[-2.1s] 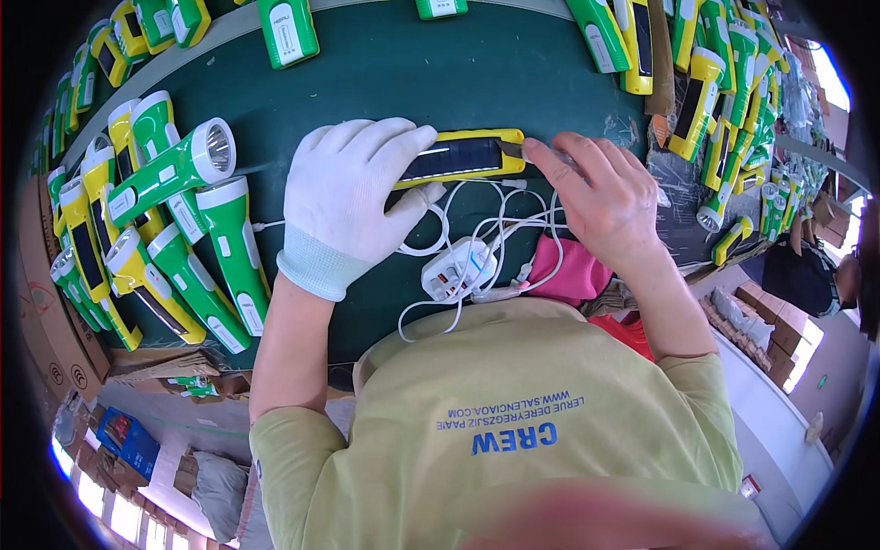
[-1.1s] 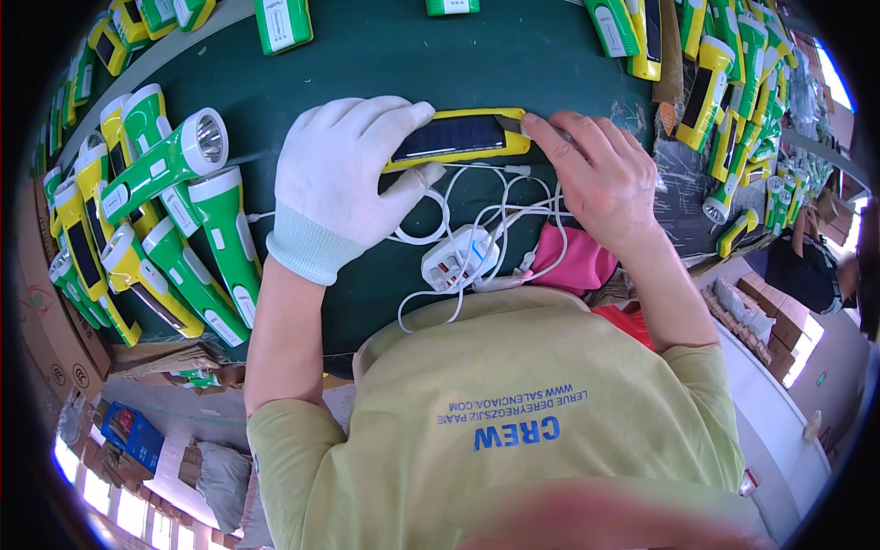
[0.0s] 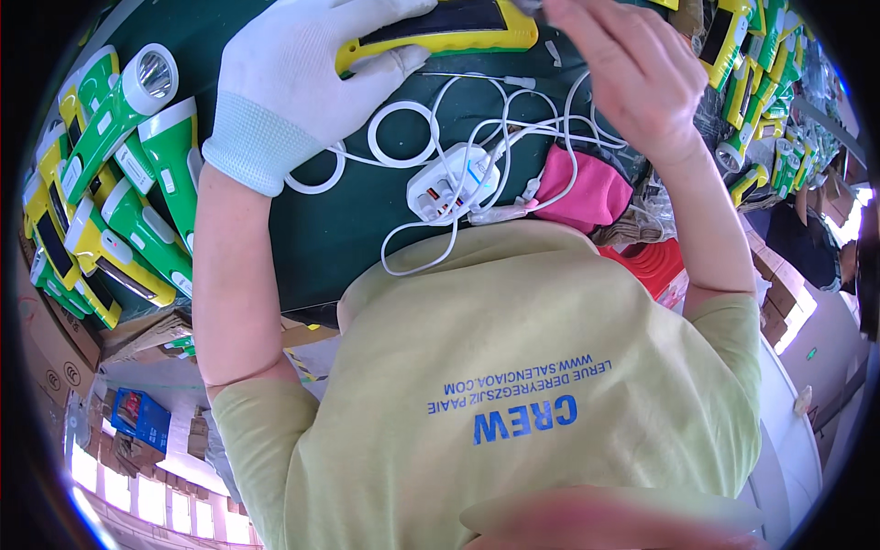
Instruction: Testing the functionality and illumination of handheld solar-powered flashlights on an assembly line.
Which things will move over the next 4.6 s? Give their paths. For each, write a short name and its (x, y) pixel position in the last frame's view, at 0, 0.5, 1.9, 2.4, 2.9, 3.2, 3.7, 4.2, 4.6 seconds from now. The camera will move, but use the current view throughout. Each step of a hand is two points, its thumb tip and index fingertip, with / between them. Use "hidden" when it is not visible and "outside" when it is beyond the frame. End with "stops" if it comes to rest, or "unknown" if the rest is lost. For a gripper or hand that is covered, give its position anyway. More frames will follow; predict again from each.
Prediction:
silver utility knife: (533, 7) hidden hidden hidden hidden hidden hidden hidden (591, 26)
right hand: (590, 38)/outside (555, 23)/outside (591, 23)/outside (571, 27)/outside (562, 20)/outside (568, 22)/outside (558, 15)/outside (556, 17)/outside (563, 19)/outside

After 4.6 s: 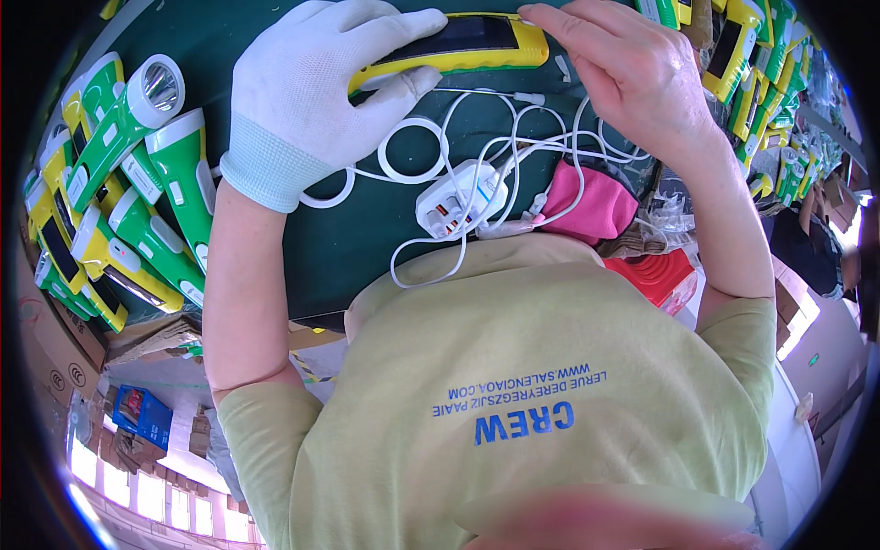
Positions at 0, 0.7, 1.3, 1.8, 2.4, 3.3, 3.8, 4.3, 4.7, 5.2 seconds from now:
yellow and green solar flashlight: (432, 45) (435, 45) (444, 47) (449, 51) (451, 53) (451, 54) (458, 58) (460, 70) (466, 71) (433, 72)
silver utility knife: (598, 48) (631, 51) (619, 54) (608, 57) (604, 54) (615, 38) (629, 38) (638, 46) (644, 52) (664, 81)
right hand: (571, 38)/(561, 15) (568, 49)/(571, 36) (625, 51)/(598, 15) (571, 54)/(538, 29) (569, 52)/(535, 27) (551, 49)/(533, 31) (576, 63)/(560, 42) (586, 58)/(569, 24) (631, 46)/outside (501, 152)/(454, 125)

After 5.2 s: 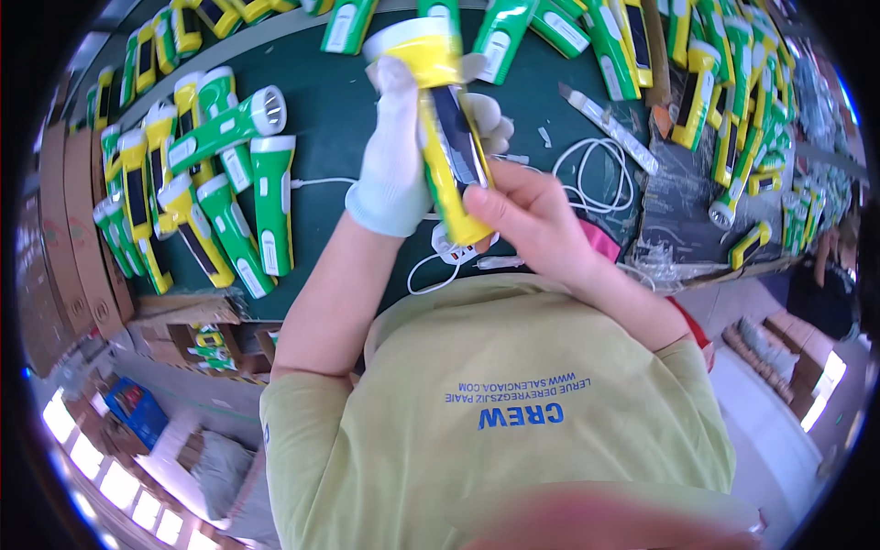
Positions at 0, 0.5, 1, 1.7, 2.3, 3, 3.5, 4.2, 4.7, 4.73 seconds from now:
yellow and green solar flashlight: (443, 131) (400, 125) (393, 125) (412, 114) (442, 107) (457, 108) (460, 111) stops
silver utility knife: (610, 128) (610, 128) (610, 128) (610, 128) (605, 122) (564, 94) (571, 97) (569, 93) (561, 79) (565, 77)
left hand: (379, 58)/(470, 67) (310, 72)/(427, 44) (310, 73)/(419, 43) (318, 80)/(406, 45) (444, 128)/(438, 81) (459, 130)/(445, 88) (463, 131)/(450, 85) (463, 135)/(458, 88) stops
right hand: (481, 180)/(459, 169) (469, 189)/(450, 178) (448, 203)/(434, 173) (434, 205)/(447, 129) (594, 127)/(607, 97) (590, 109)/(565, 81) (585, 102)/(536, 76) (587, 98)/(531, 72) (550, 100)/(529, 76) (556, 96)/(537, 74)

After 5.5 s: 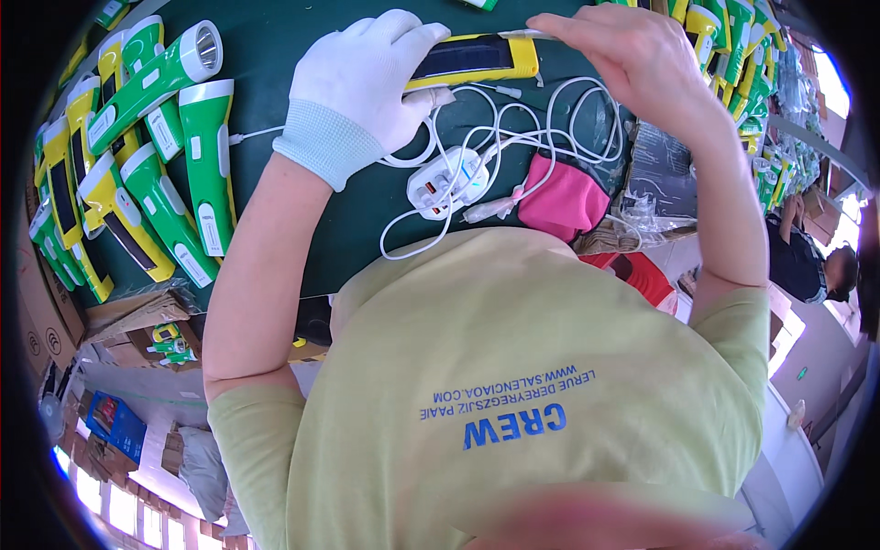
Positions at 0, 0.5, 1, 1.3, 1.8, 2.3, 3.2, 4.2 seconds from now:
yellow and green solar flashlight: (451, 62) (458, 64) (470, 74) (478, 81) (380, 57) (431, 37) (567, 36) (553, 7)
silver utility knife: (584, 41) (602, 54) (616, 64) stops
left hand: (443, 87)/(450, 31) (446, 90)/(459, 38) outside outside/(529, 20) outside outside outside outside
right hand: (594, 50)/(550, 25) (664, 65)/(669, 36) (529, 183)/(490, 140) (500, 188)/(463, 170) (445, 183)/(407, 141) (449, 162)/(409, 132) (555, 136)/(495, 163) (591, 52)/(532, 114)

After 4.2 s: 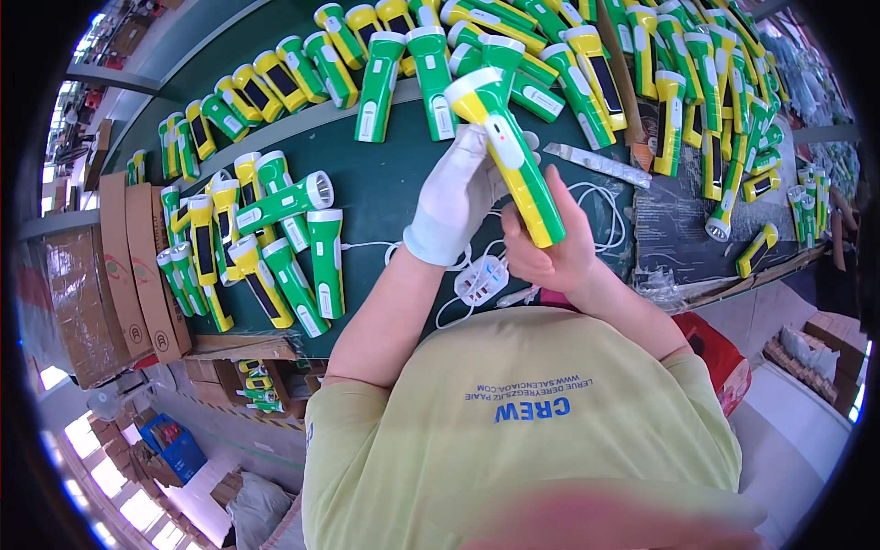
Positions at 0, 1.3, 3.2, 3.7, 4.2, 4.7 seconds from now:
yellow and green solar flashlight: (433, 82) (433, 82) (433, 82) (433, 82) (430, 70) (474, 104)
left hand: (478, 129)/(506, 116) (442, 148)/outside (452, 172)/(465, 145) (433, 149)/(435, 131) (461, 113)/(413, 72) (470, 166)/(461, 134)
right hand: (553, 170)/(508, 228) (816, 194)/(784, 147) unknown

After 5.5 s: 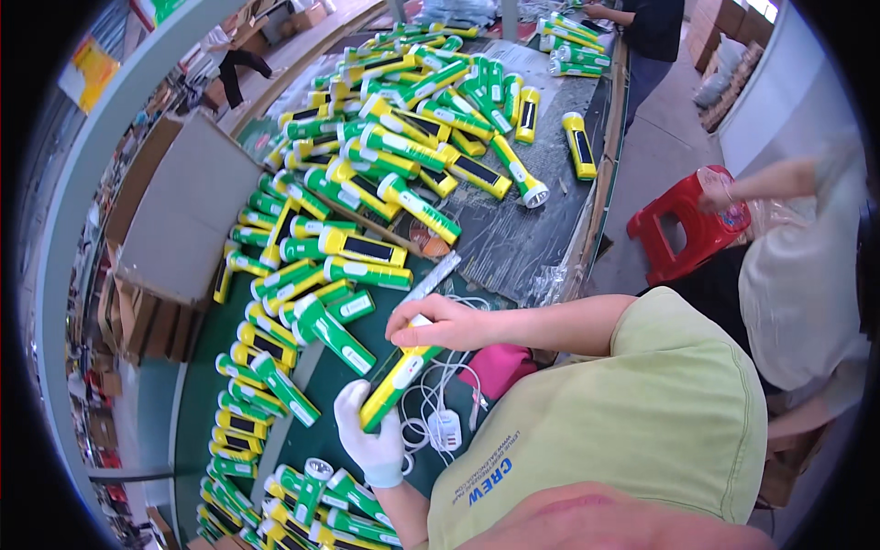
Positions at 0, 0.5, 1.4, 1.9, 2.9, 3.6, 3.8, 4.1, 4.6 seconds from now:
right hand: (399, 341)/(394, 342) (403, 338)/(397, 337) (400, 343)/(398, 344) (404, 342)/(401, 345) (405, 342)/(405, 344) (407, 342)/(407, 346) (405, 342)/(406, 345) (406, 342)/(408, 345) (406, 310)/(409, 304)

